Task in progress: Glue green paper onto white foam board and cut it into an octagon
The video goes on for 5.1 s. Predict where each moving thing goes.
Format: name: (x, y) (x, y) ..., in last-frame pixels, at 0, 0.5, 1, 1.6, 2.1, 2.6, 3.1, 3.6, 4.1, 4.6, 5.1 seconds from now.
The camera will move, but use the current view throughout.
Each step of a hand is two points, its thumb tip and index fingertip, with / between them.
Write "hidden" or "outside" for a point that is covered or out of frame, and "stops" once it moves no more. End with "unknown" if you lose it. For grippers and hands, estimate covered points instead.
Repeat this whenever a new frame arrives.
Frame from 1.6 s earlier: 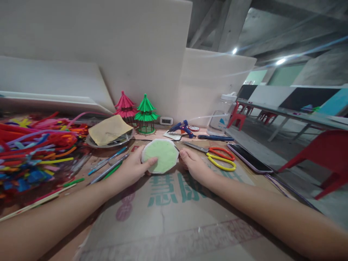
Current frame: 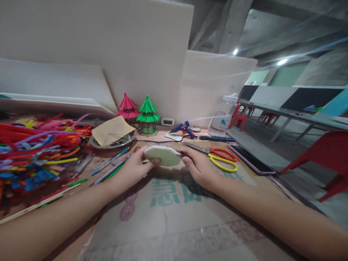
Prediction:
green and white foam octagon: (163, 155) (165, 161) (164, 160) (164, 160) (163, 163) (164, 156) (163, 158) (163, 159) (163, 160) (163, 159) (163, 164)
small pink thread snips: (181, 153) (182, 160) (181, 155) (178, 160) (177, 162) (186, 152) (185, 155) (181, 158) (181, 160) (182, 158) (177, 164)
left hand: (162, 159)/(160, 154) (160, 164)/(158, 164) (160, 163)/(161, 160) (160, 164)/(159, 162) (160, 166)/(162, 166) (162, 163)/(164, 156) (158, 161)/(164, 158) (155, 161)/(165, 157) (155, 161)/(165, 159) (155, 160)/(164, 158) (151, 166)/(165, 161)
right hand: (182, 158)/(175, 154) (182, 161)/(175, 162) (182, 159)/(175, 155) (181, 161)/(173, 159) (180, 165)/(173, 162) (180, 158)/(179, 151) (183, 164)/(176, 152) (180, 162)/(177, 157) (180, 165)/(176, 159) (181, 163)/(177, 157) (177, 168)/(173, 164)

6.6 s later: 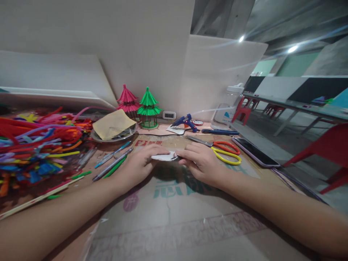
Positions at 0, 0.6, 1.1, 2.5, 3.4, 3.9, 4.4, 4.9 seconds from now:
green and white foam octagon: (164, 157) (165, 158) (165, 157) (159, 144) (164, 147) (169, 152) (158, 140) (161, 146)
small pink thread snips: (179, 157) (178, 159) (178, 157) (184, 146) (186, 141) (184, 145) (188, 135) (187, 163)
left hand: (155, 159)/(169, 154) (154, 161)/(169, 155) (155, 160)/(169, 155) (157, 147)/(151, 132) (157, 150)/(156, 146) (158, 157)/(162, 150) (154, 145)/(153, 139) (157, 146)/(155, 141)
right hand: (179, 160)/(174, 156) (177, 162)/(173, 158) (180, 157)/(175, 156) (182, 149)/(182, 147) (188, 147)/(181, 142) (184, 151)/(179, 144) (187, 143)/(185, 139) (217, 151)/(208, 145)

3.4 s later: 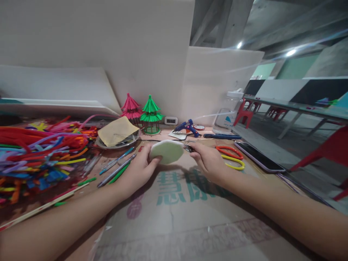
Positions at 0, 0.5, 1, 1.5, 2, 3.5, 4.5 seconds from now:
green and white foam octagon: (167, 152) (172, 158) (161, 146) (164, 151) (165, 149) (166, 141) (161, 136)
small pink thread snips: (188, 148) (186, 151) (190, 141) (190, 169) stops
large scissors with orange and yellow handles: (217, 152) (217, 152) (217, 152) (215, 150) (217, 143) (208, 146) (209, 141)
left hand: (160, 156)/(159, 151) (161, 163)/(165, 156) (157, 151)/(156, 145) (160, 152)/(159, 147) (158, 151)/(159, 146) (154, 146)/(159, 143) (152, 142)/(153, 140)
right hand: (190, 153)/(184, 148) (187, 157)/(182, 149) (190, 148)/(187, 144) (220, 155)/(211, 150) (217, 147)/(213, 144) (195, 165)/(196, 141) (197, 158)/(198, 136)

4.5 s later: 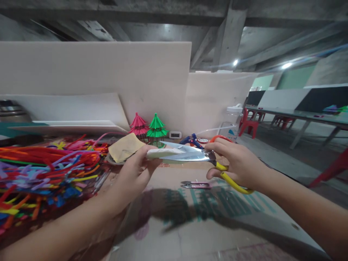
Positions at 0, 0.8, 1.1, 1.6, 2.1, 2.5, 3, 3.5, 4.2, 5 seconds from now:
green and white foam octagon: (167, 153) (170, 159) (169, 154) (172, 160) (170, 167) (169, 167) (175, 171) (179, 175) (179, 176) (173, 167)
small pink thread snips: (196, 185) (196, 185) (196, 185) (196, 185) (196, 185) (192, 183) (200, 153) (194, 169) (194, 169) (199, 152)
large scissors with orange and yellow handles: (212, 158) (215, 158) (218, 150) (215, 151) (213, 158) stops
left hand: (160, 159)/(161, 156) (162, 162)/(162, 158) (163, 156)/(162, 150) (168, 162)/(167, 156) (167, 169)/(165, 163) (166, 169)/(165, 164) (169, 174)/(168, 168) (171, 181)/(171, 176) (171, 180)/(172, 174) (166, 173)/(167, 166)
right hand: (203, 174)/(202, 152) (204, 172)/(205, 154) (206, 163)/(206, 146) (212, 161)/(209, 151) (210, 162)/(208, 159) (194, 184)/(195, 187) (204, 157)/(196, 151) (196, 171)/(187, 164) (197, 169)/(188, 166) (203, 157)/(196, 152)

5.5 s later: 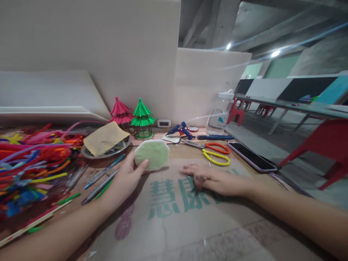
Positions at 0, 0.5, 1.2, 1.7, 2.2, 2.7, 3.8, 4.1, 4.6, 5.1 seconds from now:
green and white foam octagon: (152, 155) (152, 155) (154, 157) (160, 163) (160, 162) (163, 165) (164, 167) stops
small pink thread snips: (188, 172) (227, 154) (204, 179) (183, 160) (191, 156) (185, 161) (183, 165) (183, 165) (183, 164) (182, 167)
left hand: (150, 158)/(149, 149) (150, 159)/(149, 150) (151, 160)/(149, 152) (155, 168)/(156, 163) (154, 167)/(156, 161) (152, 170)/(157, 164) (154, 173)/(159, 166) (154, 174)/(161, 166) (153, 173)/(158, 166) (154, 174)/(162, 166)
right hand: (197, 182)/(204, 193) (218, 156)/(218, 163) (190, 182)/(197, 197) (175, 162)/(173, 161) (193, 159)/(186, 156) (186, 165)/(181, 158) (184, 171)/(181, 164) (184, 169)/(181, 164) (186, 169)/(181, 162) (183, 170)/(178, 166)

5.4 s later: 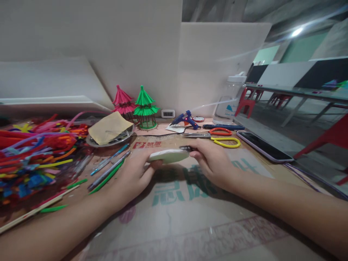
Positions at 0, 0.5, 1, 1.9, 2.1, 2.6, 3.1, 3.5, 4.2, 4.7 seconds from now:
small pink thread snips: (188, 149) (187, 152) (186, 155) (186, 155) (188, 153) (185, 158) (184, 158) (184, 160) (190, 143) (193, 154)
left hand: (158, 162)/(163, 155) (156, 158)/(161, 155) (154, 163)/(163, 156) (155, 160)/(162, 155) (155, 158)/(160, 155) (154, 163)/(164, 157) (153, 163)/(164, 157) (155, 163)/(165, 159) (158, 155)/(160, 148) (160, 159)/(163, 153)
right hand: (191, 152)/(184, 148) (191, 156)/(184, 151) (189, 158)/(183, 156) (190, 157)/(184, 155) (191, 157)/(184, 152) (189, 162)/(182, 157) (188, 160)/(181, 157) (187, 163)/(181, 159) (193, 145)/(187, 143) (188, 159)/(183, 153)

